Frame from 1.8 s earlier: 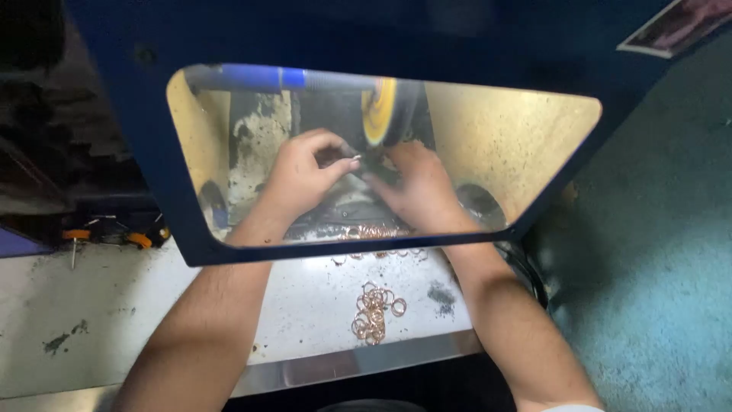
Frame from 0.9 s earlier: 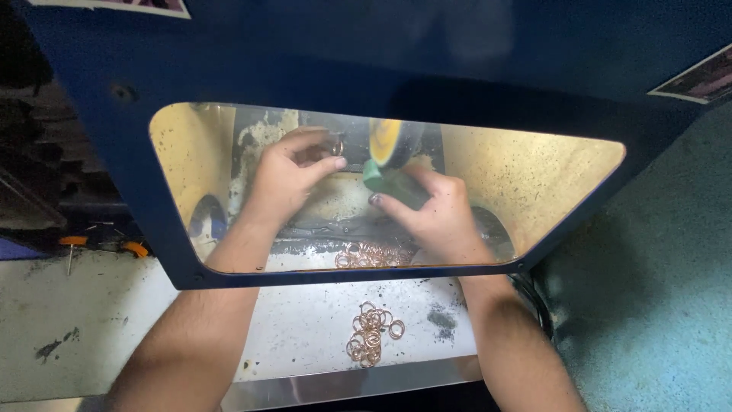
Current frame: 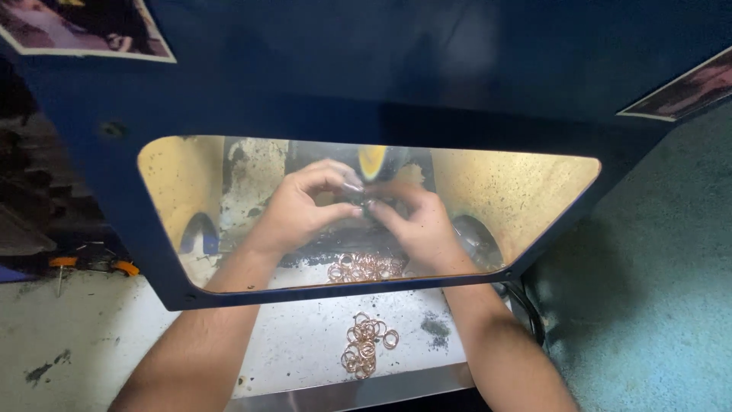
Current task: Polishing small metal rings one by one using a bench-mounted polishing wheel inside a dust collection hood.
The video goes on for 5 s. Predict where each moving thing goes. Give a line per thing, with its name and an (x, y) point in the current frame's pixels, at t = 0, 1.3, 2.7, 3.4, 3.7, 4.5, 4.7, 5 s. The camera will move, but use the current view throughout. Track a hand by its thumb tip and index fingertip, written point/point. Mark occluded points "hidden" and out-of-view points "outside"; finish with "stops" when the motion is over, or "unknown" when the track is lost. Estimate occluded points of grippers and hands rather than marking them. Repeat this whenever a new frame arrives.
small metal ring: (364, 197) (370, 202) (373, 202) (374, 208) stops
left hand: (366, 212)/(360, 189) (365, 206)/(371, 202) (366, 207)/(370, 196) (365, 213)/(370, 212) (366, 218)/(376, 214) (368, 217)/(369, 214) stops
right hand: (365, 202)/(366, 192) (361, 200)/(364, 189) (375, 205)/(374, 196) stops

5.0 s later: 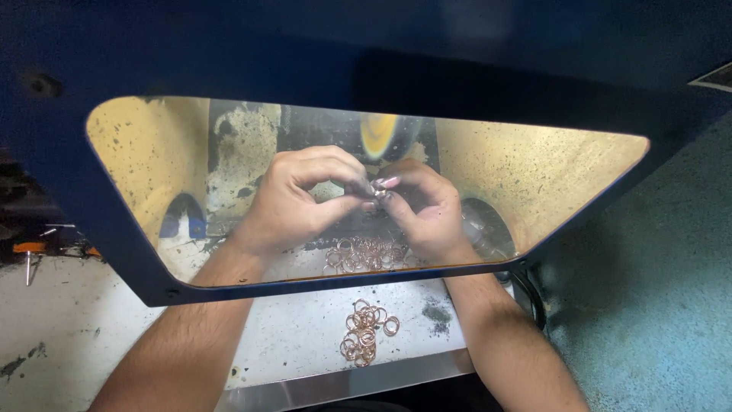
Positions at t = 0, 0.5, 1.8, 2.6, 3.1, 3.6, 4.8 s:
small metal ring: (379, 191) (375, 195) (375, 195) (373, 197) (378, 167) (373, 158) (390, 193)
left hand: (370, 197)/(374, 194) (375, 208)/(382, 182) (372, 200)/(370, 195) (370, 200)/(372, 191) (373, 171)/(376, 165) (369, 155)/(374, 153) (383, 191)/(379, 193)
right hand: (384, 189)/(382, 182) (385, 197)/(371, 200) (383, 190)/(380, 180) (385, 198)/(386, 190) (380, 173)/(376, 170) (379, 163)/(377, 169) (388, 194)/(390, 188)

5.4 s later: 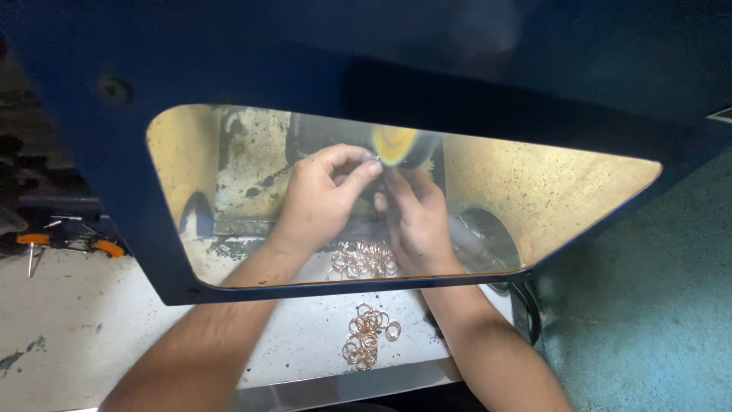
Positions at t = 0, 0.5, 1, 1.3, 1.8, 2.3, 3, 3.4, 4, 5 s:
small metal ring: (380, 161) (384, 177) (386, 173) (383, 166) (390, 185) (383, 165) (384, 169) (383, 168) (388, 168) (402, 196)
left hand: (378, 164)/(376, 158) (388, 192)/(381, 173) (379, 173)/(379, 166) (380, 166)/(379, 159) (386, 184)/(389, 174) (377, 164)/(378, 162) (378, 166)/(378, 168) (382, 165)/(376, 168) (389, 168)/(380, 174) (404, 198)/(397, 204)
right hand: (381, 161)/(379, 170) (379, 186)/(385, 183) (384, 179)/(379, 179) (387, 169)/(382, 174) (394, 190)/(394, 185) (385, 171)/(378, 172) (384, 170)/(376, 175) (384, 167)/(374, 163) (387, 168)/(371, 175) (401, 193)/(395, 190)

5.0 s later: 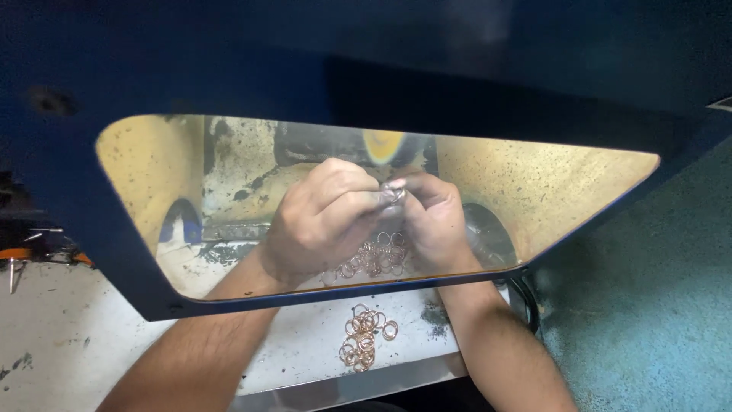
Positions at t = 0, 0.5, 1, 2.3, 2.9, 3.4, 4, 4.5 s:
small metal ring: (395, 195) (377, 168) (394, 194) (380, 166) (369, 156) (374, 159) (377, 161) (379, 165)
left hand: (395, 198)/(388, 205) (380, 168)/(367, 174) (401, 201)/(387, 201) (379, 168)/(373, 165) (376, 165)/(370, 162) (378, 163)/(379, 163) (379, 166)/(375, 164) (375, 169)/(368, 170)
right hand: (394, 191)/(388, 188) (379, 169)/(359, 177) (392, 190)/(384, 184) (382, 163)/(371, 160) (376, 159)/(362, 162) (381, 171)/(374, 170) (382, 167)/(375, 159) (387, 170)/(382, 160)

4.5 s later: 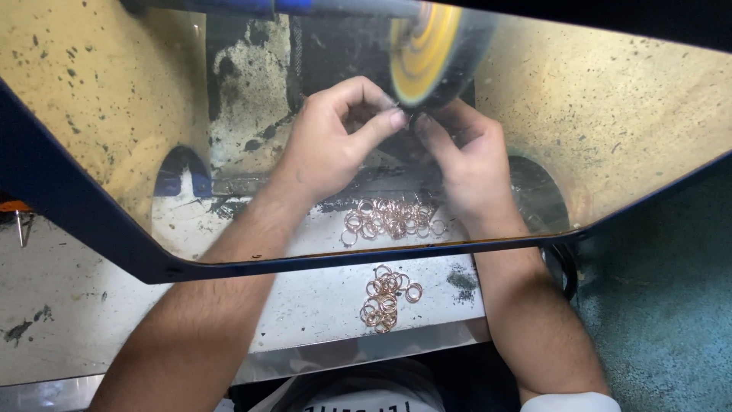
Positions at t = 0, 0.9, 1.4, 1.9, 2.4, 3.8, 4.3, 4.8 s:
small metal ring: (407, 113) (405, 120) (406, 112) (411, 110) (409, 120) (418, 118) stops
left hand: (403, 118)/(395, 119) (401, 131)/(396, 119) (407, 107)/(417, 104) (406, 113)/(408, 114) (396, 127)/(395, 122) (413, 124)/(413, 120) stops
right hand: (417, 119)/(411, 106) (409, 128)/(415, 125) (413, 109)/(405, 107) (411, 114)/(398, 109) (420, 125)/(422, 119) stops

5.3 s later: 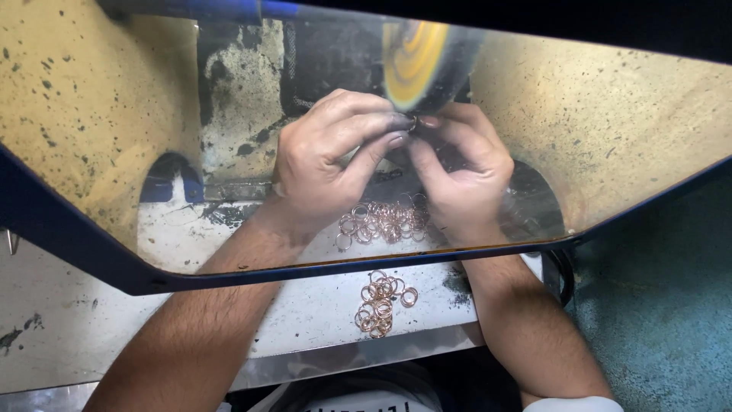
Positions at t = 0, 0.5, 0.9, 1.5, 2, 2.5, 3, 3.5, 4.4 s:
right hand: (408, 137)/(418, 117) (412, 126)/(419, 116) (427, 130)/(433, 119) (417, 135)/(421, 122) (413, 133)/(422, 117) stops

